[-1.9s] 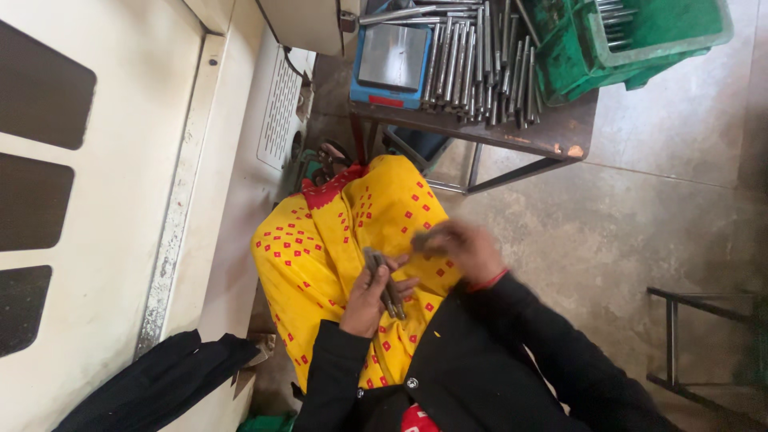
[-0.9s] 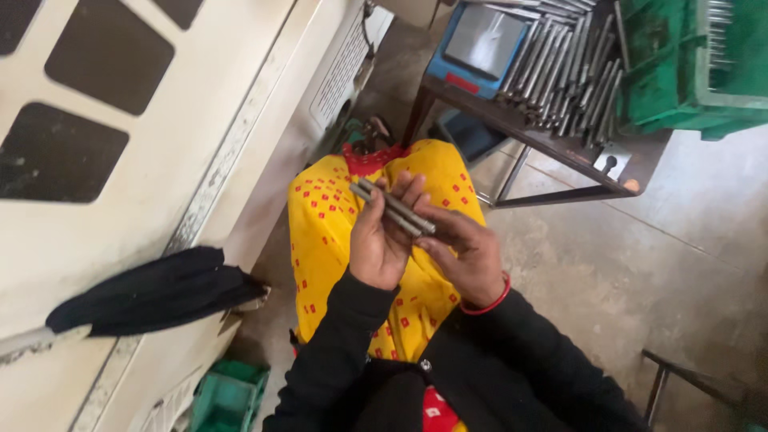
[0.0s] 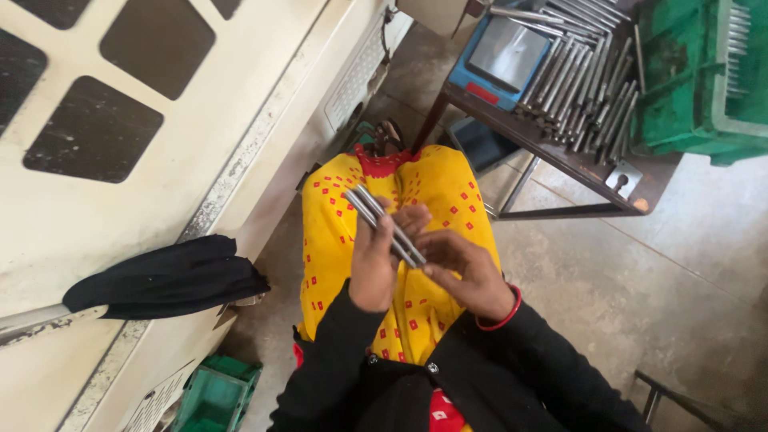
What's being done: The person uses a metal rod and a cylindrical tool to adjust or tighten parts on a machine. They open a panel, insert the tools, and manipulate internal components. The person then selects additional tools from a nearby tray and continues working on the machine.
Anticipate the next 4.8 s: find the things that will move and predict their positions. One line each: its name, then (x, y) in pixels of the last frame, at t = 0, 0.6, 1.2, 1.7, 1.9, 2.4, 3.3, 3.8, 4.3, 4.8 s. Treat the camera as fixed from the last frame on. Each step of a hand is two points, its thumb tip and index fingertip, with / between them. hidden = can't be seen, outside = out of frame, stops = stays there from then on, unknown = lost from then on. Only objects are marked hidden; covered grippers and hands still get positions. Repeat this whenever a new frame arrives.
steel rod: (380, 229) (164, 387) (124, 383) (137, 376) (137, 375) (138, 385) (119, 418) (209, 423) outside outside
steel rod: (392, 224) (426, 277) (385, 282) (364, 302) (347, 316) (292, 334) outside outside outside outside
left hand: (385, 219)/(391, 202) (195, 343)/(192, 330) (124, 356)/(119, 352) (144, 356)/(127, 358) (146, 357)/(127, 359) (140, 367)/(117, 369) (106, 400)/(86, 396) (175, 417)/(181, 406) outside outside
right hand: (425, 270)/(420, 244) (396, 272)/(386, 261) (371, 280)/(359, 268) (352, 303)/(339, 291) (336, 318)/(320, 306) (284, 344)/(263, 330) outside outside outside outside

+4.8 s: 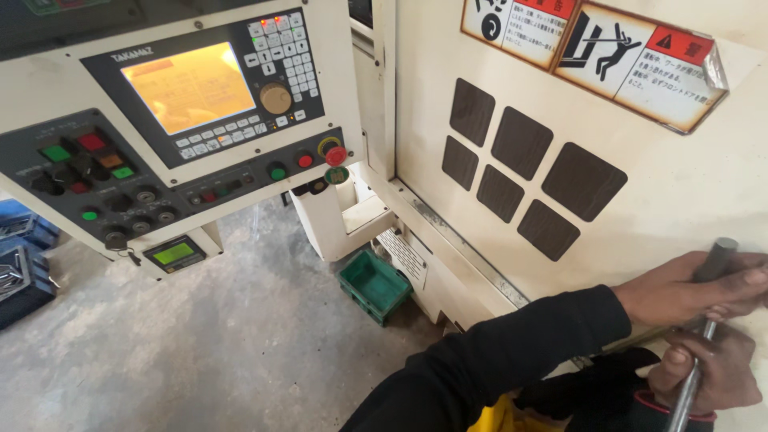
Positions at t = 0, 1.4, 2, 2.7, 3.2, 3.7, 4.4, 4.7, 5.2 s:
steel rod: (713, 263) (735, 288) (740, 290) (749, 306) (746, 310) (745, 315) stops
steel rod: (694, 376) (687, 390) (688, 395) (688, 402) (684, 401) (677, 402) stops
left hand: (742, 281)/outside (755, 303)/(760, 277) (759, 307)/outside outside outside outside outside outside outside
right hand: (672, 346)/(672, 331) (680, 350)/(700, 334) (677, 354)/(700, 343) (679, 358)/(701, 340) (676, 355)/(697, 337) (672, 353)/(696, 342) (671, 354)/(692, 341) (670, 354)/(692, 344) (671, 353)/(695, 336)

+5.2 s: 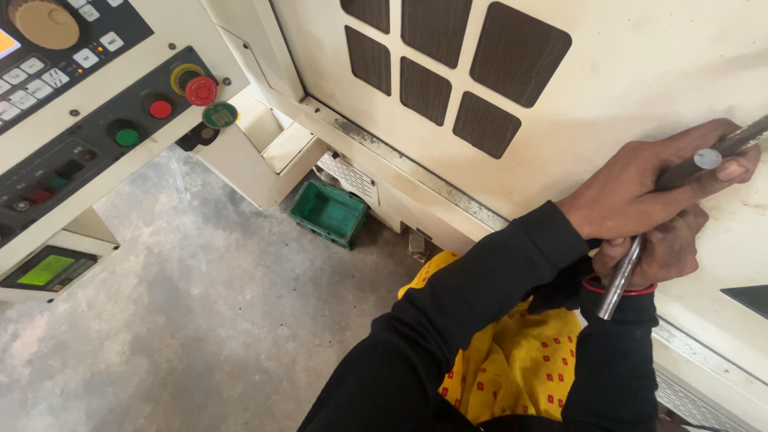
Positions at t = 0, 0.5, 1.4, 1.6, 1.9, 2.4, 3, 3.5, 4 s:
steel rod: (686, 169) (681, 172) (678, 170) (677, 169) (677, 171) (681, 176) (674, 177) (671, 179) (666, 179)
left hand: (714, 190)/(729, 133) (710, 192)/(724, 132) (712, 190)/(721, 133) (711, 190)/(718, 131) (710, 190)/(720, 130) (707, 192)/(724, 136) (714, 187)/(725, 143) (724, 184)/(719, 175) (720, 189)/(718, 178)
right hand: (615, 232)/(635, 203) (618, 235)/(633, 203) (615, 232)/(633, 203) (614, 231)/(633, 202) (616, 234)/(635, 200) (610, 228)/(635, 201) (610, 229)/(633, 200) (608, 228)/(624, 207) (604, 231)/(617, 216)

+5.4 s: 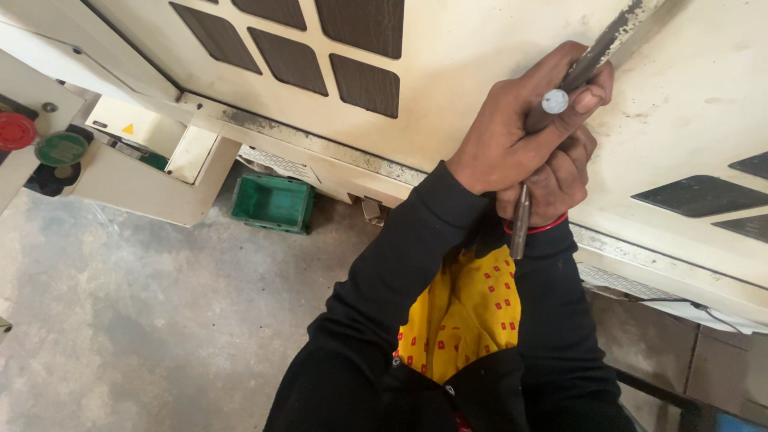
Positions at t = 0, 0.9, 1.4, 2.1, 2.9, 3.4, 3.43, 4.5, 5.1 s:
left hand: (597, 103)/(597, 96) (595, 107)/(598, 97) (596, 111)/(597, 101) (596, 106)/(597, 99) (599, 106)/(598, 99) (591, 115)/(595, 72) (589, 116)/(594, 65) (586, 128)/(593, 66) (593, 131)/(600, 65)

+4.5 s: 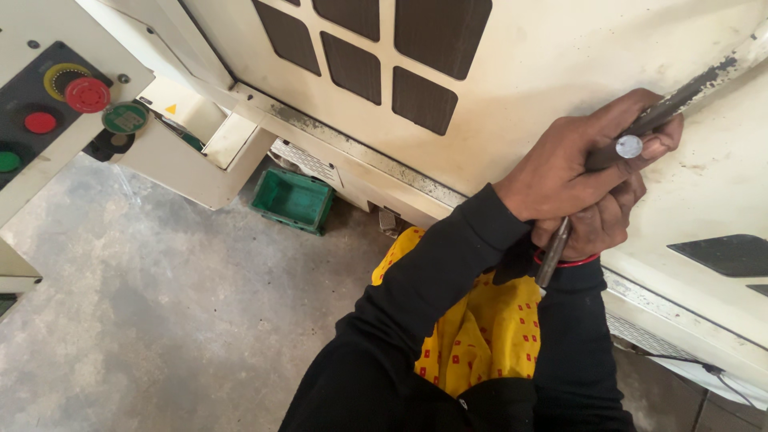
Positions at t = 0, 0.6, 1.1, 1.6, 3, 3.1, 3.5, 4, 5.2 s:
right hand: (549, 194)/(571, 167) (551, 200)/(570, 171) (552, 202)/(569, 173) (554, 200)/(571, 171) (554, 195)/(571, 171) (555, 198)/(571, 172) (554, 207)/(570, 174) (552, 202)/(572, 175) (549, 215)/(563, 183)

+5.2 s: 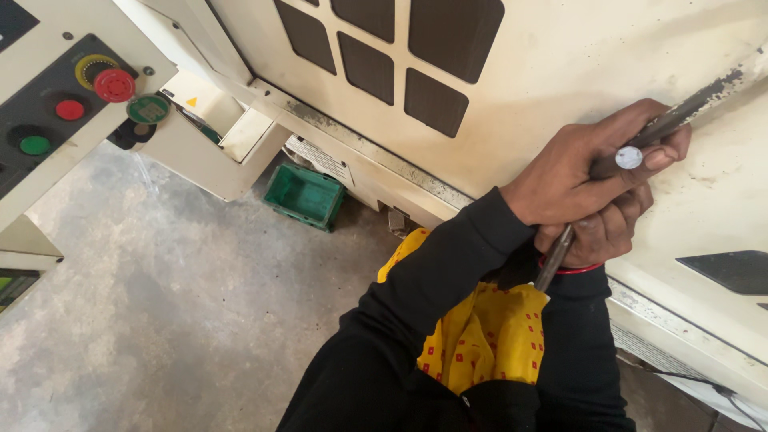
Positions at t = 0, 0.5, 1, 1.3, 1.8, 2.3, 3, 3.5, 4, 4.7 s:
left hand: (652, 178)/(667, 126) (654, 179)/(666, 120) (654, 181)/(666, 121) (652, 180)/(663, 121) (658, 174)/(669, 132) (658, 175)/(667, 125) (645, 179)/(666, 112) (642, 180)/(668, 109) (643, 176)/(666, 112) (664, 170)/(670, 151)
right hand: (554, 216)/(569, 187) (554, 211)/(570, 185) (554, 209)/(573, 185) (552, 212)/(570, 187) (551, 206)/(570, 186) (550, 198)/(567, 185) (552, 201)/(569, 181) (553, 204)/(570, 182) (556, 206)/(573, 181) (550, 204)/(570, 184)

